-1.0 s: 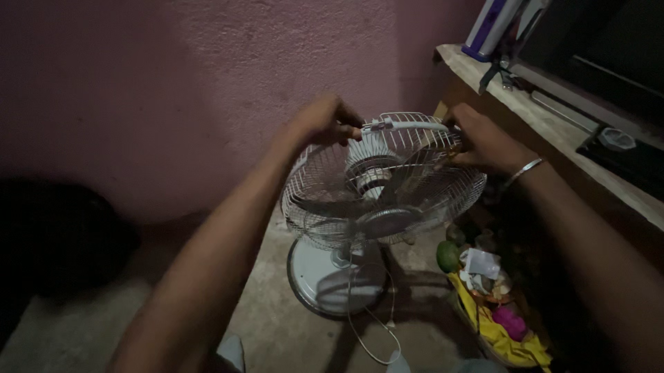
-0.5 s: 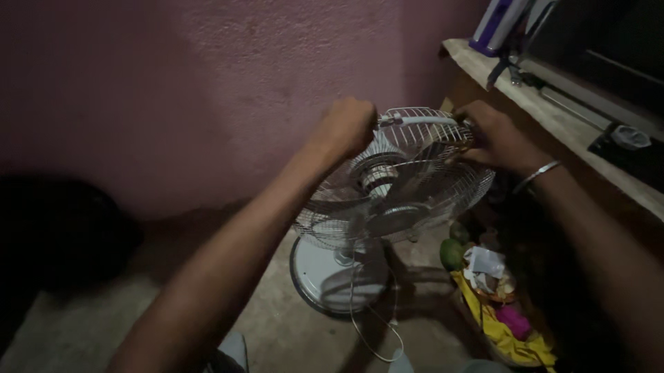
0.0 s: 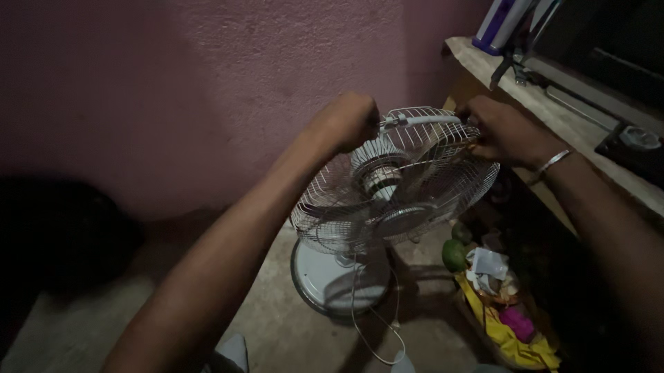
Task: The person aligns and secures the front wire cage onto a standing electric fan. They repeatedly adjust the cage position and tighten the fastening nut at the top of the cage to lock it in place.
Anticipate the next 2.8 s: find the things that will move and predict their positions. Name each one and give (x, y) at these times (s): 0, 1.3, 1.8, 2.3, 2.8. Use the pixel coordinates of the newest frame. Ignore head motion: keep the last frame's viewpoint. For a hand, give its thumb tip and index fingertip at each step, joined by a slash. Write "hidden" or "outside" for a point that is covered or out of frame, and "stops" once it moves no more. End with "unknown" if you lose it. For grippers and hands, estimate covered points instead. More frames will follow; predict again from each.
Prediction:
round white wire front fan cage: (400, 211) (314, 266) (194, 246) (166, 293) (117, 242)
left hand: (367, 129)/(368, 132) (315, 227)/(314, 230) (116, 267)/(144, 199) (59, 362)/(53, 366) outside
right hand: (466, 152)/(458, 113) (392, 280)/(395, 247) (237, 335)/(256, 309) outside (249, 305)/(255, 290)

